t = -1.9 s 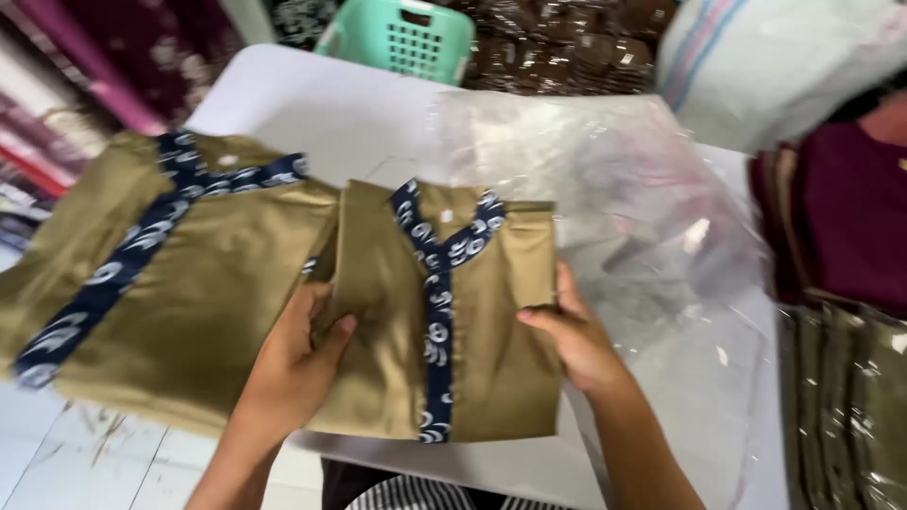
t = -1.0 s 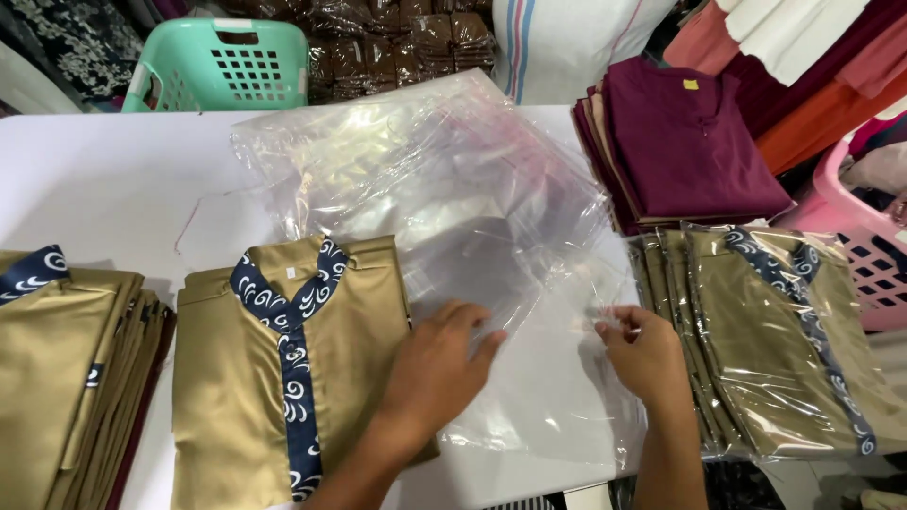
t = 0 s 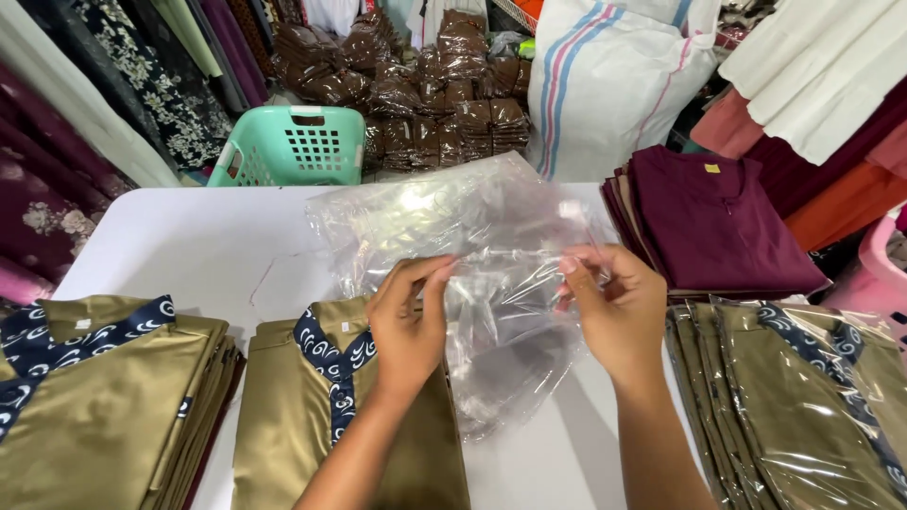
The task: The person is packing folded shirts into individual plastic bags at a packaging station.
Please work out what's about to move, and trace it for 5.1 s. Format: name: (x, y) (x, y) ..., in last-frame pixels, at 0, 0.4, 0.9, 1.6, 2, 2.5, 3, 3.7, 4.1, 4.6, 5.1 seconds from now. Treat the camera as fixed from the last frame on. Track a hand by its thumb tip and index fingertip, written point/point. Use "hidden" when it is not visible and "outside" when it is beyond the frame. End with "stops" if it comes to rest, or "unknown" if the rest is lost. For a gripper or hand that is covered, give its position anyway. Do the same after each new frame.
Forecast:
clear plastic bag: (507, 319) (481, 300) (436, 285) (423, 315) (424, 331) (419, 346) (426, 342) (416, 334) (387, 336) (382, 347) (405, 362)
left hand: (440, 267)/(450, 257) (469, 345)/(447, 365) (439, 332)/(370, 283) (371, 318)/(411, 289) (399, 290)/(394, 278) (449, 274)/(432, 267) (430, 256)/(434, 246) (462, 250)/(421, 206) (445, 255)/(313, 219) (445, 259)/(354, 215) (434, 350)/(430, 336)
right hand: (566, 261)/(569, 255) (509, 319)/(502, 305) (481, 355)/(483, 316) (479, 408)/(464, 403) (482, 422)/(455, 417) (471, 429)/(465, 446) (472, 430)/(460, 445) (456, 440)/(447, 454) (447, 458)/(456, 451) (455, 434)/(448, 434) (482, 401)/(477, 397)

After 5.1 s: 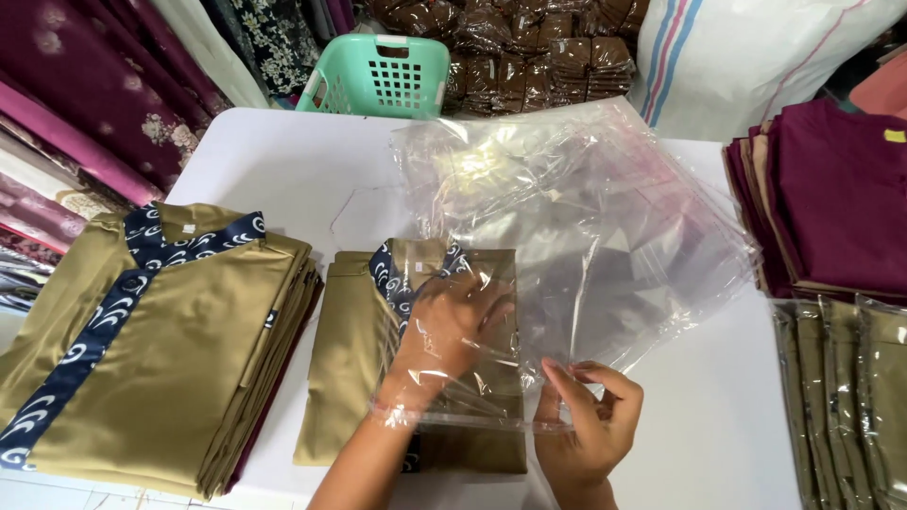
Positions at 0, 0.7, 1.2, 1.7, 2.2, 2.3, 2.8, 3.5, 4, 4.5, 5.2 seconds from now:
folded olive shirt with navy patterned collar: (408, 360) (408, 360) (408, 360) (419, 359) (418, 363) (418, 362) (469, 403) (563, 368) (565, 383) (605, 393) (594, 394)
clear plastic bag: (475, 312) (473, 316) (410, 199) (415, 215) (427, 202) stops
left hand: (507, 305)/(504, 289) (522, 376)/(498, 289) (477, 307)/(460, 264) (364, 355)/(315, 322) (351, 364)/(332, 352) (350, 365)/(334, 348) (407, 399)/(394, 364) (538, 388)/(550, 314) (562, 402)/(567, 344) (570, 366)/(579, 314) (576, 372)/(552, 349)
right hand: (552, 366)/(549, 362) (599, 341)/(578, 332) (522, 240)/(505, 235) (481, 305)/(512, 204) (493, 357)/(512, 344) (491, 356)/(516, 364) (543, 385)/(549, 310) (569, 378)/(585, 287) (551, 380)/(590, 296) (604, 407)/(616, 295) (579, 442)/(627, 356)

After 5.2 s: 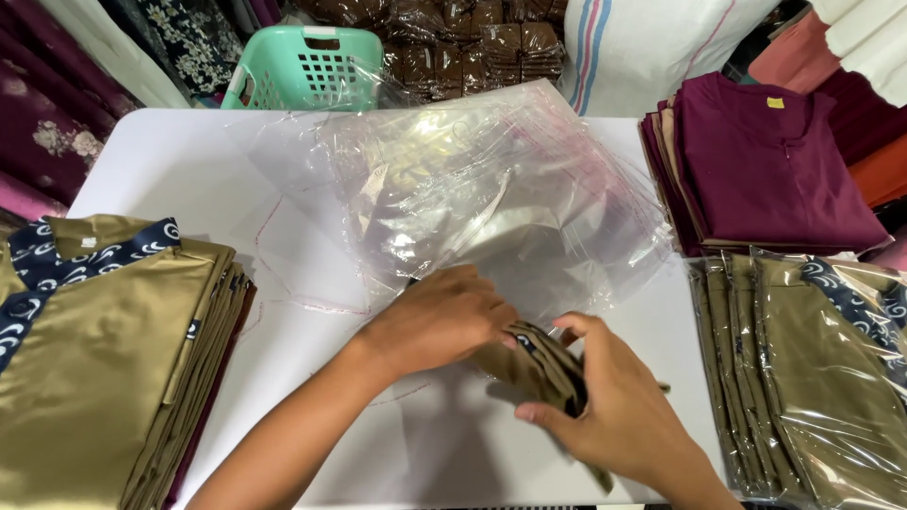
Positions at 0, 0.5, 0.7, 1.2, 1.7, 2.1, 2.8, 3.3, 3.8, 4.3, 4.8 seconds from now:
folded olive shirt with navy patterned collar: (531, 366) (527, 358) (532, 366) (521, 369) (597, 336) (592, 334) (515, 319) (514, 322) (516, 323) (491, 314) (492, 305)
clear plastic bag: (361, 193) (361, 193) (361, 193) (361, 193) (385, 198) (395, 215) (384, 233) (382, 232) (377, 234) (431, 230) (458, 223)
left hand: (514, 347)/(490, 328) (516, 346)/(502, 327) (512, 352)/(491, 347) (514, 369)/(498, 339) (445, 272)/(440, 256) (404, 238)/(402, 243) (373, 241)/(379, 233) (361, 239)/(365, 227) (385, 255)/(388, 241) (470, 329)/(482, 314) (475, 338)/(485, 316)
right hand: (517, 412)/(559, 326) (563, 378)/(527, 334) (573, 389)/(538, 346) (541, 389)/(522, 339) (612, 351)/(611, 322) (620, 350)/(599, 313) (560, 337)/(524, 302) (562, 339)/(513, 300) (551, 338)/(513, 297) (517, 326)/(515, 279) (507, 323)/(510, 271)

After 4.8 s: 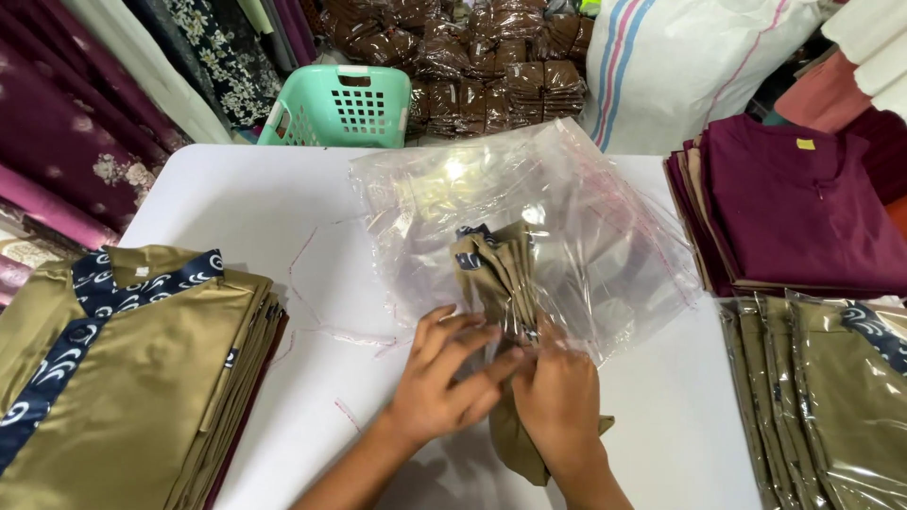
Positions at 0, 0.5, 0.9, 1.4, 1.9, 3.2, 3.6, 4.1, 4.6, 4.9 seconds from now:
folded olive shirt with navy patterned collar: (519, 340) (524, 332) (517, 320) (493, 315) (492, 316) (498, 297) (498, 298) (494, 294) (472, 285) (488, 311)
clear plastic bag: (489, 262) (499, 255) (529, 307) (508, 302) (504, 311) (509, 308) (513, 302) (498, 301) (483, 294) (491, 317)
left hand: (505, 376)/(515, 354) (478, 344)/(498, 325) (503, 429)/(498, 389) (510, 412)/(486, 347) (465, 392)/(460, 361) (485, 406)/(460, 365) (493, 406)/(471, 385) (436, 403)/(433, 378) (400, 426)/(375, 348) (380, 301)/(386, 292)
right hand: (534, 359)/(537, 307) (551, 341)/(553, 295) (536, 321)/(548, 285) (516, 346)/(511, 313) (503, 361)/(529, 317) (516, 316)/(517, 294) (481, 343)/(549, 308) (528, 343)/(520, 286) (516, 369)/(514, 304) (520, 389)/(547, 350)

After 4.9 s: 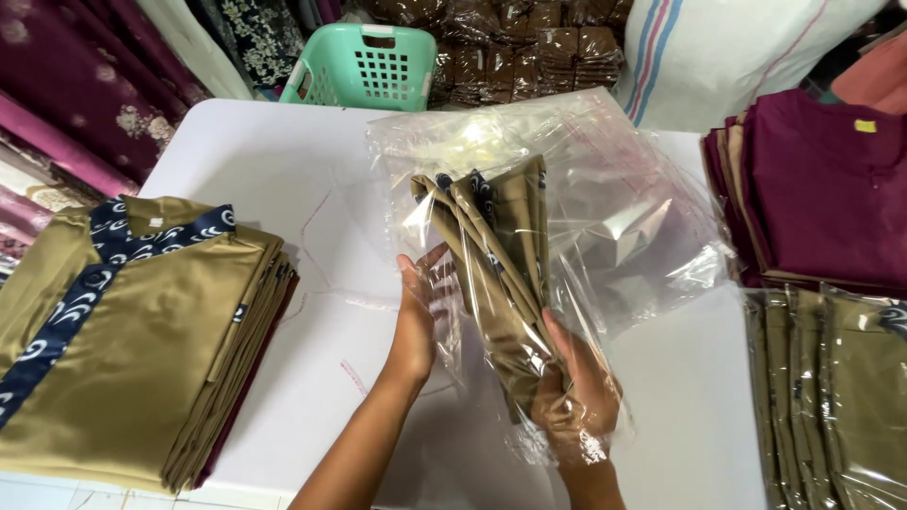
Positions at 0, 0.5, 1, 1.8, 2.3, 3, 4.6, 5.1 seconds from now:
folded olive shirt with navy patterned collar: (505, 283) (551, 289) (568, 294) (575, 294) (579, 291) (581, 286) (542, 296) (543, 313)
clear plastic bag: (507, 290) (558, 311) (588, 314) (577, 311) (580, 310) (588, 304) (544, 310) (523, 315)
left hand: (394, 266)/(401, 257) (484, 239)/(498, 288) (589, 371)/(554, 278) (601, 447)/(611, 439) (615, 454)/(626, 443) (612, 459)/(614, 431) (426, 372)/(439, 353) (397, 167)/(397, 159)
right hand: (532, 365)/(564, 328) (600, 387)/(588, 352) (588, 376)/(596, 337) (574, 369)/(592, 327) (600, 361)/(599, 313) (613, 371)/(609, 303) (568, 372)/(566, 333) (577, 387)/(577, 346)

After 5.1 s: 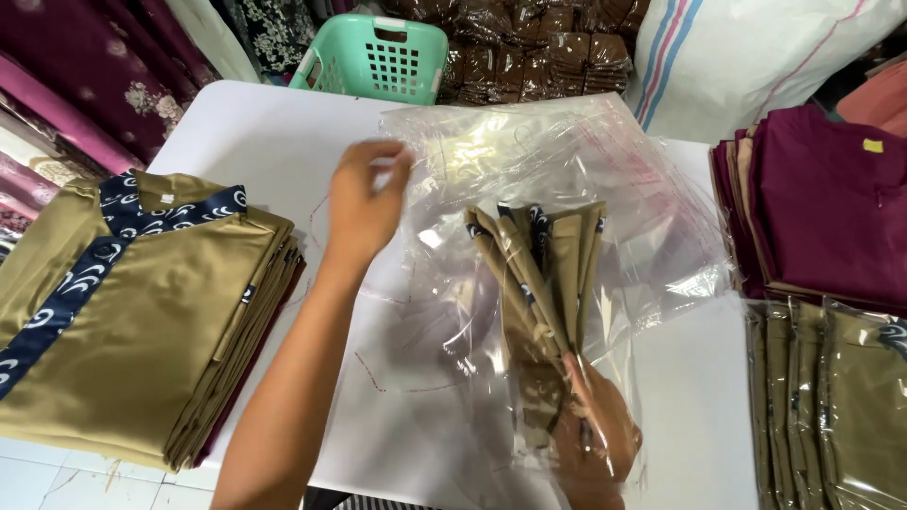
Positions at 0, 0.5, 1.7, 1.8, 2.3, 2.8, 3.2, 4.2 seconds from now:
folded olive shirt with navy patterned collar: (541, 315) (559, 341) (579, 306) (578, 303) (561, 306) (538, 315) (545, 316) (542, 329)
clear plastic bag: (524, 315) (564, 341) (592, 332) (586, 331) (558, 322) (549, 332) (558, 330) (542, 328)
left hand: (411, 160)/(410, 152) (630, 193)/(625, 197) (478, 411)/(482, 397) (478, 413)/(469, 387) (464, 408)/(455, 382) (491, 435)/(478, 410) (484, 452)/(483, 450) (486, 450)/(485, 441)
right hand: (571, 389)/(573, 349) (600, 418)/(582, 396) (579, 418)/(602, 351) (567, 423)/(603, 362) (557, 382)/(587, 328) (568, 331)/(594, 386) (534, 391)/(559, 348) (482, 436)/(477, 370)

